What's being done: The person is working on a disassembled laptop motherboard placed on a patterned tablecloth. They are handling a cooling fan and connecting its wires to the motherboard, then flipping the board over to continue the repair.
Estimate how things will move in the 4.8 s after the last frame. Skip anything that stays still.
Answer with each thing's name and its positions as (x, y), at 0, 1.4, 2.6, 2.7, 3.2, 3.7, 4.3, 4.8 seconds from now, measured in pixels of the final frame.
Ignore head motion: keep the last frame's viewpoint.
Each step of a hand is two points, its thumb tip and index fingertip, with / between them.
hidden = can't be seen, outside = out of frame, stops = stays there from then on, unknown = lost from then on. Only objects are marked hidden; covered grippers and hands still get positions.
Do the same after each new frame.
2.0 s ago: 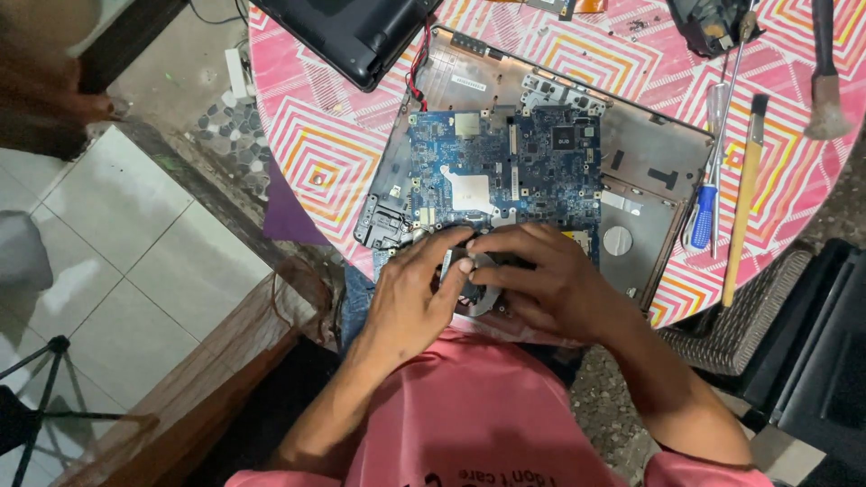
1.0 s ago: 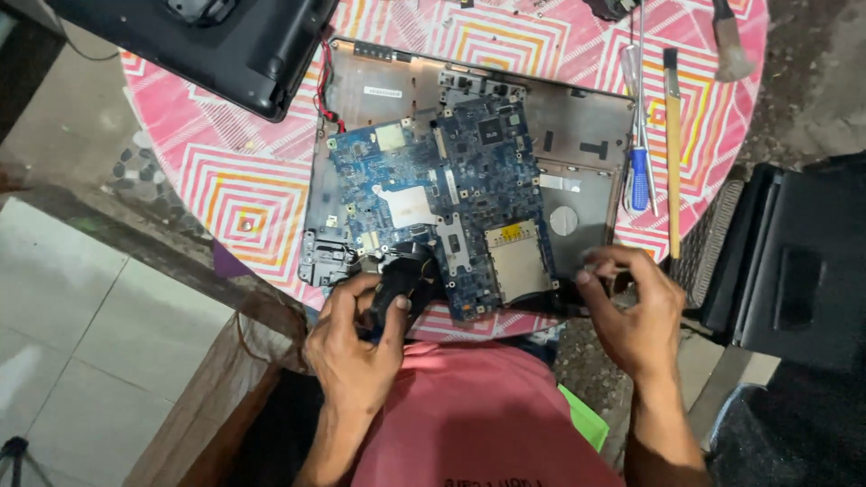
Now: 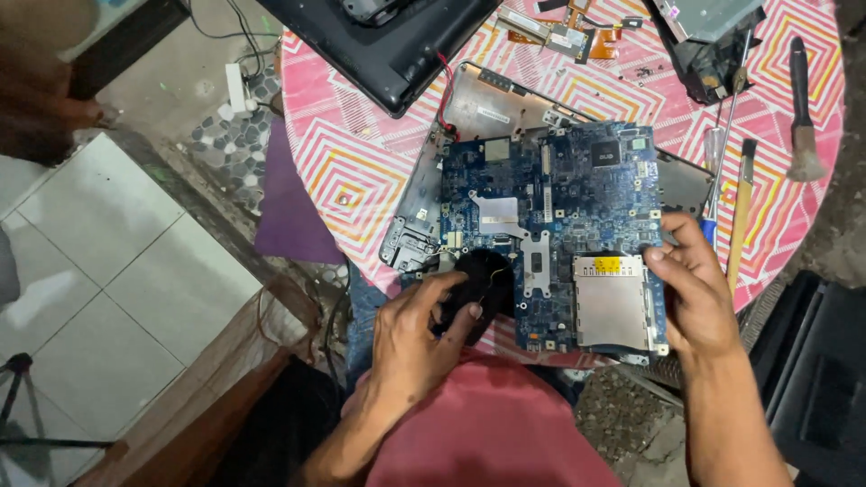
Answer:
blue laptop motherboard: (555, 233) (347, 231) (458, 131) (461, 128) (484, 160) (504, 174) (503, 179) (504, 181)
laptop cooling fan: (476, 287) (438, 299) (385, 208) (383, 204) (399, 199) (421, 193) (422, 194) (423, 200)
left hand: (472, 306)/(462, 276) (423, 294)/(430, 260) (365, 193)/(354, 179) (362, 190)/(347, 165) (385, 189)/(373, 170) (406, 179)/(400, 152) stops
right hand: (650, 255)/(657, 229) (303, 191)/(322, 141) outside outside (486, 46)/(527, 59) (521, 70)/(555, 93) (520, 81)/(552, 105) (522, 83)/(556, 103)

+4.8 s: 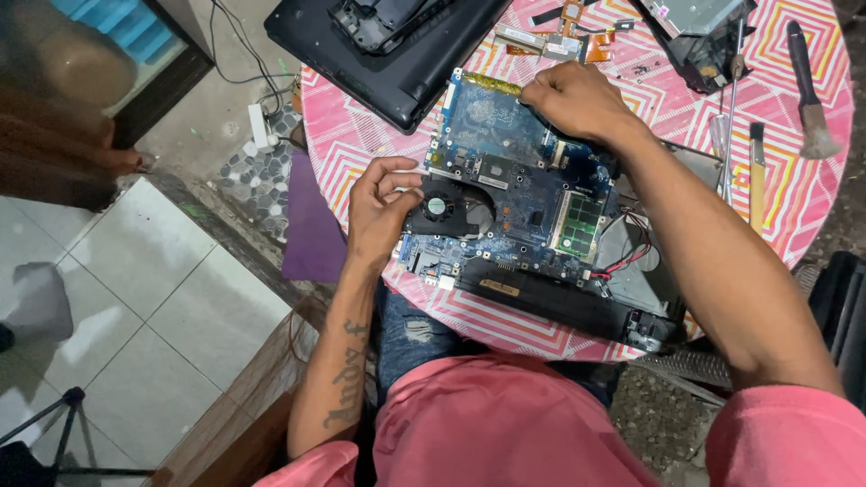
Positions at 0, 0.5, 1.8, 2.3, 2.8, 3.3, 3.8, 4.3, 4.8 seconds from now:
blue laptop motherboard: (514, 184) (516, 184) (520, 187) (534, 177) stops
laptop cooling fan: (438, 207) (444, 202) (454, 204) (460, 197) (458, 196) (458, 199) (461, 201) (454, 195) (462, 200)
left hand: (418, 194)/(414, 167) (432, 183)/(425, 168) (442, 205)/(436, 182) (433, 203)/(431, 183) (444, 217)/(437, 179) (485, 230)/(451, 170) (492, 237)/(454, 168) (464, 204)/(442, 171) (422, 237)/(458, 198)
right hand: (523, 90)/(556, 106) (529, 90)/(561, 110) (538, 116)/(552, 96) (633, 211)/(642, 175) (731, 270)/(734, 270) (711, 273)/(714, 272) (711, 272)/(713, 270) (709, 270)/(708, 268) (706, 271)/(706, 268)

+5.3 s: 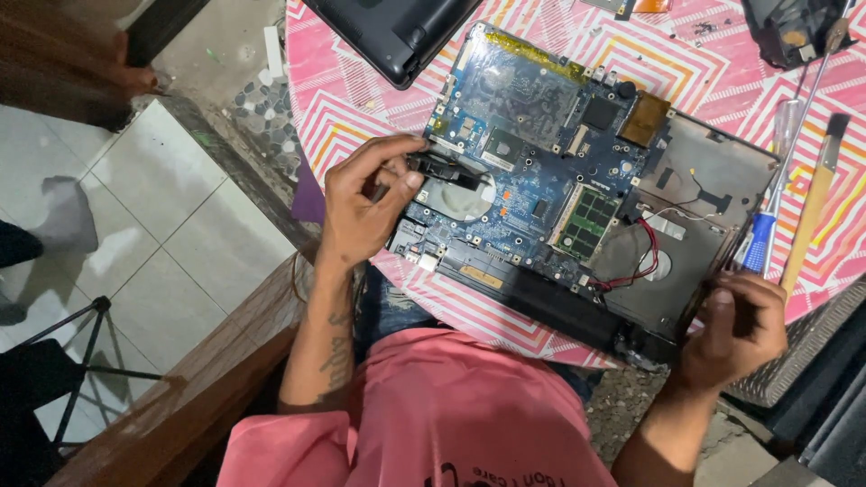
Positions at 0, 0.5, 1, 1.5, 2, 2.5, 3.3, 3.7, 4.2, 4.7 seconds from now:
laptop cooling fan: (444, 169) (437, 175) (432, 176) (442, 180) (454, 188) (462, 190) (458, 188) (460, 186) (462, 184) (462, 178)
left hand: (421, 172)/(421, 145) (410, 145)/(418, 133) (398, 161)/(394, 165) (413, 181)/(403, 188) (430, 191)/(413, 198) (434, 197)/(427, 184) (431, 191)/(428, 172) (434, 189)/(431, 169) (441, 206)/(444, 162) (441, 203)/(443, 162)

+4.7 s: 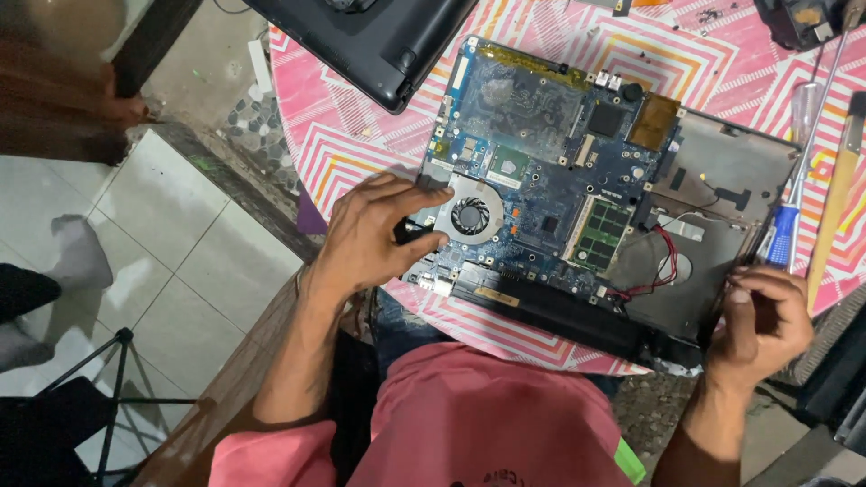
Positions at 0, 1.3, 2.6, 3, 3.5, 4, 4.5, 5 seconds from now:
laptop cooling fan: (471, 212) (453, 222) (457, 226) (450, 227) (441, 228) (439, 230) (441, 224) (428, 221)
left hand: (453, 241)/(450, 198) (428, 274)/(414, 226) (404, 244)/(398, 218) (412, 251)/(404, 232) (401, 249)/(396, 224) (397, 249)/(390, 220) (391, 248)/(384, 225) (396, 254)/(380, 243)
right hand: (732, 292)/(739, 284) (449, 249)/(427, 203) (447, 252)/(446, 227) (437, 247)/(431, 213) (451, 250)/(405, 214) (432, 249)/(400, 244) (452, 255)/(406, 212) (425, 255)/(402, 204)

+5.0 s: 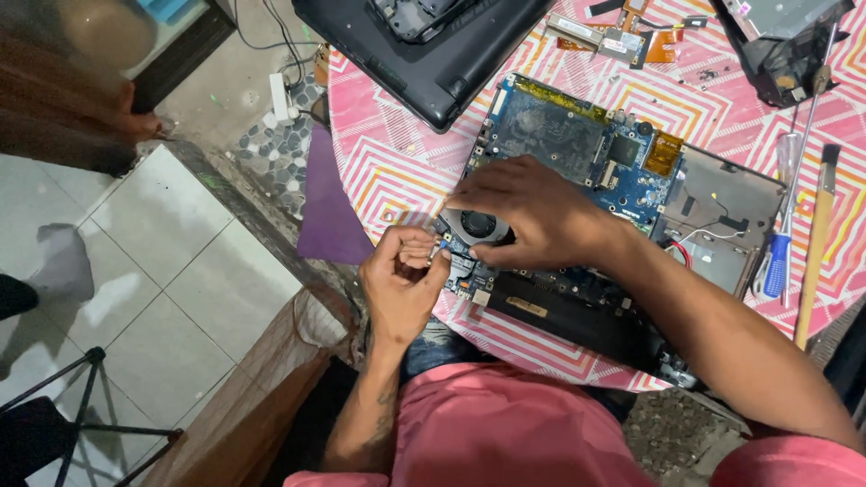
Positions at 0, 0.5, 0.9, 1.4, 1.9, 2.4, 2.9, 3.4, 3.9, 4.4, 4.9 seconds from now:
blue laptop motherboard: (558, 196) (557, 194) (558, 196) (557, 196) (557, 194) (555, 198) (565, 203) stops
laptop cooling fan: (478, 222) (482, 218) (478, 220) (479, 220) (481, 225) (483, 218) (497, 220) (499, 219) (504, 230) (509, 230) (513, 242)
left hand: (442, 253)/(427, 243) (441, 253)/(431, 246) (441, 254)/(430, 248) (441, 251)/(427, 246) (443, 250)/(429, 253) (438, 227)/(429, 215) (481, 225)/(462, 212) (483, 225)/(468, 203) (485, 226)/(477, 228) (487, 228)/(477, 236) (492, 244)/(483, 247)
right hand: (473, 254)/(452, 207) (478, 253)/(451, 213) (476, 252)/(451, 214) (481, 252)/(443, 209) (486, 249)/(444, 217) (512, 259)/(511, 227) (676, 203)/(695, 183) (675, 195)/(688, 183) (668, 198)/(677, 187) (674, 196)/(682, 187) (687, 179)/(715, 146)

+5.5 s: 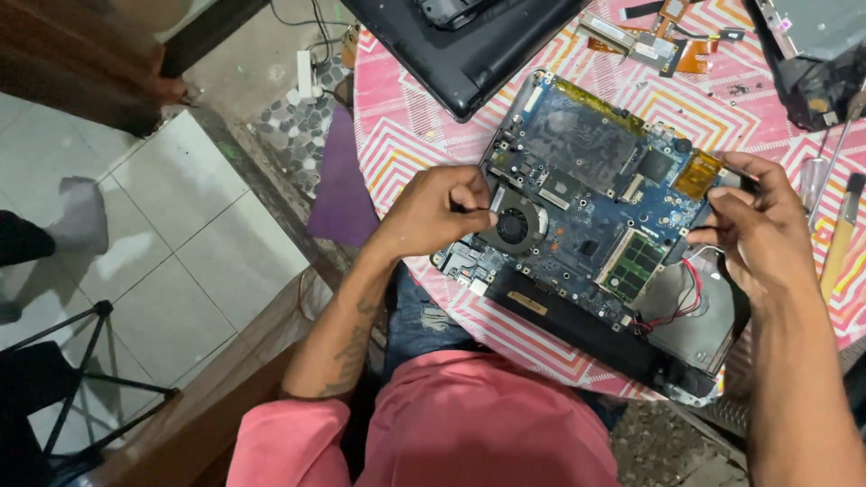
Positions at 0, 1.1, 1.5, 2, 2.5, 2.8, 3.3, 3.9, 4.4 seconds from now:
blue laptop motherboard: (575, 200) (576, 203) (576, 202) (574, 194) (567, 195) (573, 189) stops
left hand: (495, 222)/(477, 213) (491, 228)/(480, 223) (488, 228)/(475, 223) (483, 227)/(474, 221) (469, 228)/(463, 225) (447, 235)/(450, 222) stops
right hand: (713, 193)/(724, 162) (707, 194)/(721, 162) (704, 190)/(717, 156) (704, 183)/(718, 150) (699, 193)/(718, 160) (552, 293)/(550, 271) (552, 284)/(546, 269) (543, 279)/(541, 267) (544, 279)/(539, 268)

